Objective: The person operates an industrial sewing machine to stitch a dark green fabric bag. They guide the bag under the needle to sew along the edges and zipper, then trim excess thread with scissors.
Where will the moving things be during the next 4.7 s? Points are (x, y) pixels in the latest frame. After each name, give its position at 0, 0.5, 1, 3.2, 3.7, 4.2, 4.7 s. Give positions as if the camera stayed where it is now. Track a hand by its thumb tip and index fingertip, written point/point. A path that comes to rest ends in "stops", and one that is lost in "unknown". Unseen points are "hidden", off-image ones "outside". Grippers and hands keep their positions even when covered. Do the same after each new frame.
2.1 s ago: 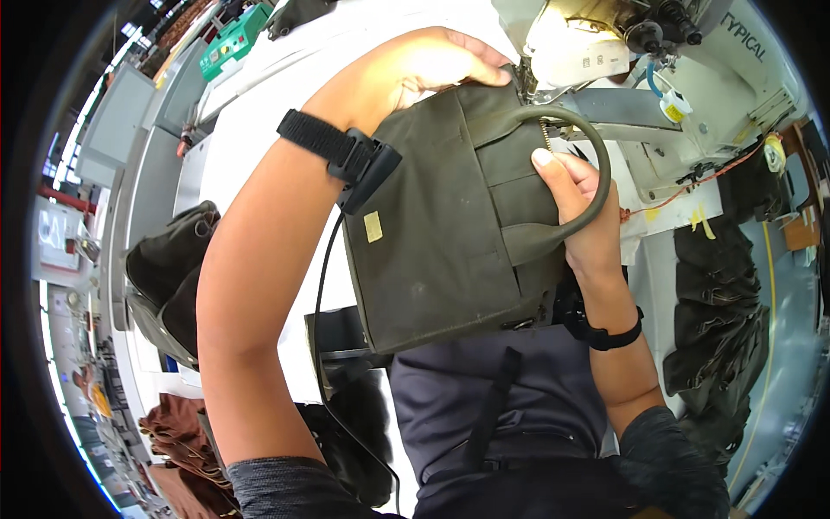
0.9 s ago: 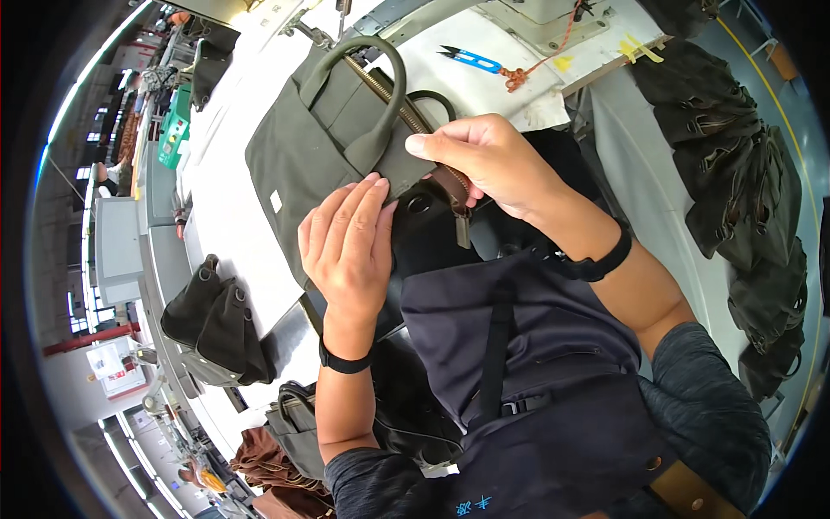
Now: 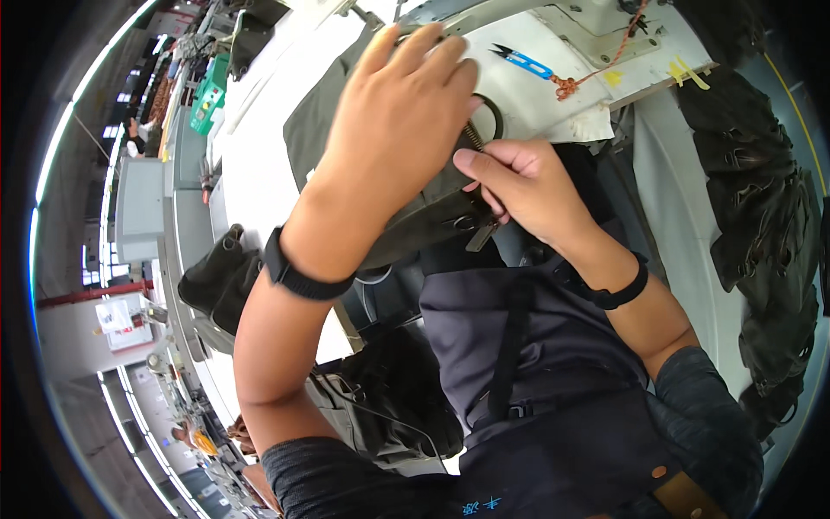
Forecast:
dark green fabric bag with handles and zipper: (324, 130) (403, 142) (370, 118) (341, 103) (335, 94) (316, 99) (310, 96)
left hand: (456, 101)/(460, 69) (363, 163)/(355, 126) (484, 205)/(422, 116) (410, 112)/(384, 74) (393, 107)/(395, 82) (393, 94)/(392, 62) (385, 73)/(384, 60)
right hand: (457, 158)/(469, 191) (452, 159)/(480, 197) (459, 166)/(492, 208) (407, 68)/(424, 107) (409, 74)/(419, 105) (404, 62)/(404, 90) (403, 51)/(399, 76)

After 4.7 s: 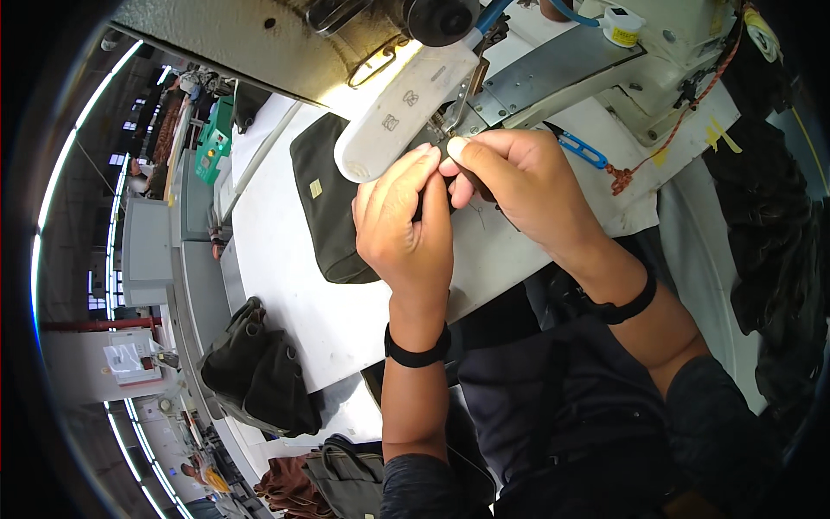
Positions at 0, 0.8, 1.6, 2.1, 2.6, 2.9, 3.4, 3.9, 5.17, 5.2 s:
dark green fabric bag with handles and zipper: (344, 201) (342, 201) (403, 278) (441, 275) (465, 279) (472, 279) (474, 292) (475, 279) (484, 266) (485, 266)
left hand: (433, 170)/(434, 156) (425, 152)/(429, 140) (413, 366)/(397, 329) (425, 149)/(429, 158) (428, 150)/(437, 155) (418, 163)/(429, 171) (423, 177)/(427, 177) (445, 170)/(451, 159) (453, 159)/(430, 127) (451, 160)/(428, 128)
right hand: (459, 147)/(452, 177) (464, 133)/(474, 171) (481, 143)/(465, 139) (493, 117)/(479, 116) (493, 97)/(497, 64) (514, 177)/(495, 164) (471, 204)/(460, 204) (482, 185)/(462, 175) (484, 129)/(465, 102) (482, 131)/(462, 102)

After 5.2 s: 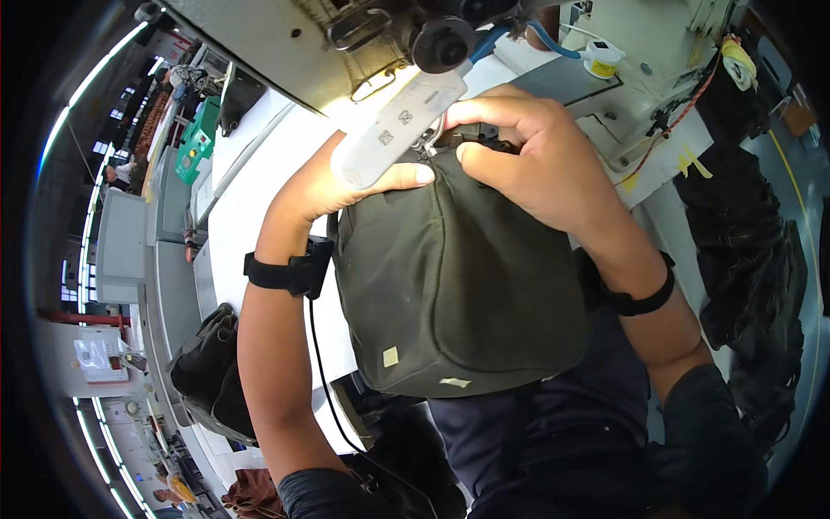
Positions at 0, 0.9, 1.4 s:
left hand: (434, 177)/(414, 144) (435, 169)/(420, 131) (396, 165)/(385, 121)
right hand: (466, 150)/(449, 121) (470, 126)/(467, 119) (467, 135)/(467, 123)

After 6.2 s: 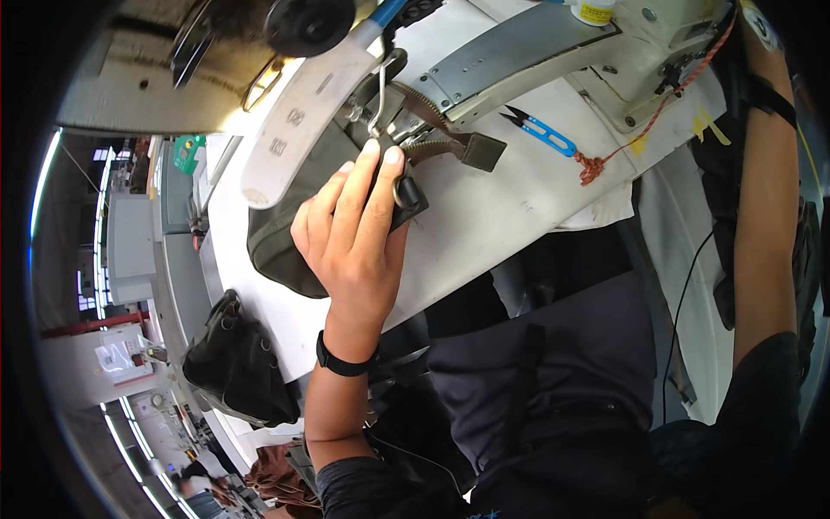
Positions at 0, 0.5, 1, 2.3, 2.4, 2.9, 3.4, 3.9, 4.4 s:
dark green fabric bag with handles and zipper: (305, 214) (305, 214) (310, 191) (357, 197) (364, 194) (350, 195) (334, 208) stops
left hand: (391, 198)/(390, 155) (402, 204)/(387, 156) (398, 204)/(362, 165) (359, 135)/(333, 148) (364, 122)/(341, 150) (393, 167)/(348, 141) (438, 255)/(384, 159) (422, 263)/(386, 167) (432, 254)/(388, 162)

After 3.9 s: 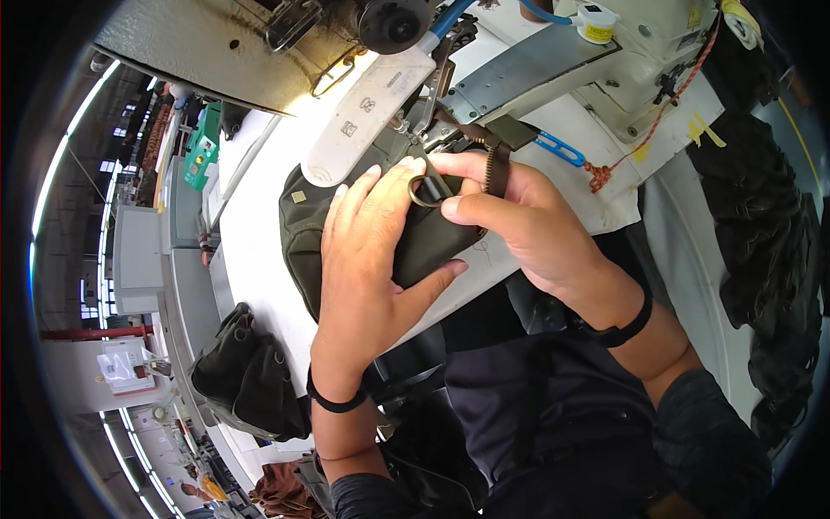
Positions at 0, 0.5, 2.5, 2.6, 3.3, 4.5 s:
dark green fabric bag with handles and zipper: (370, 214) (369, 215) (339, 214) (338, 214) (343, 199) (345, 190)
left hand: (448, 266)/(418, 173) (456, 258)/(419, 168) (408, 165)/(405, 170) (407, 163)/(403, 168) (415, 195)/(405, 164) (422, 210)/(413, 152)
right hand: (451, 204)/(424, 168) (458, 197)/(427, 165) (441, 171)/(442, 190) (440, 169)/(447, 190) (457, 193)/(445, 173) (441, 146)/(442, 171)

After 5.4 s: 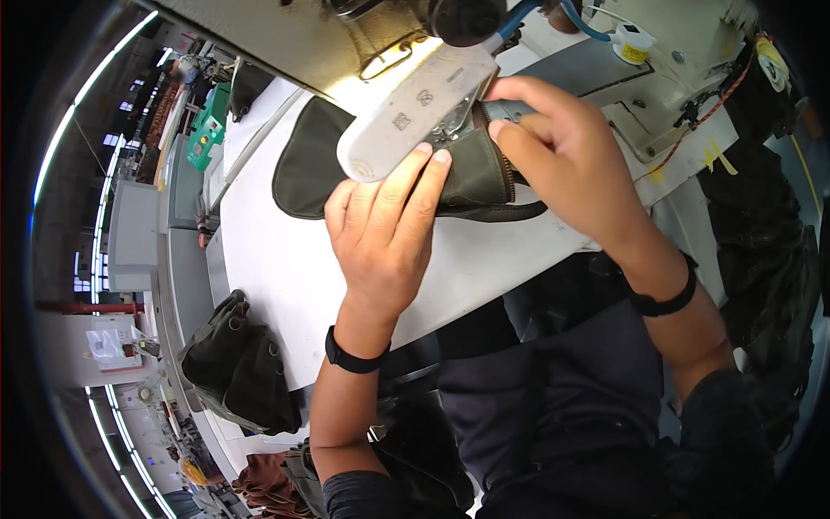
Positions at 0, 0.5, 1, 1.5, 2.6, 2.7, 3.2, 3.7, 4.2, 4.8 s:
dark green fabric bag with handles and zipper: (370, 175) (370, 170) (373, 173) (377, 172) (378, 161) (378, 164) (377, 158) (375, 159) (375, 164) (398, 166)
left hand: (424, 188)/(442, 157) (418, 193)/(445, 156) (414, 191)/(443, 153) (419, 184)/(441, 158) (418, 181)/(440, 158) (418, 180)/(440, 156) (409, 185)/(435, 156) (411, 189)/(436, 158) (411, 187)/(437, 156) (467, 233)/(439, 170)
right hand: (493, 129)/(483, 118) (477, 135)/(479, 119) (476, 130)/(475, 125) (476, 127)/(476, 124) (474, 124)/(469, 120) (476, 122)/(472, 123) (473, 125)/(476, 125) (477, 123)/(477, 124) (475, 120)/(475, 121) (474, 107)/(473, 104)

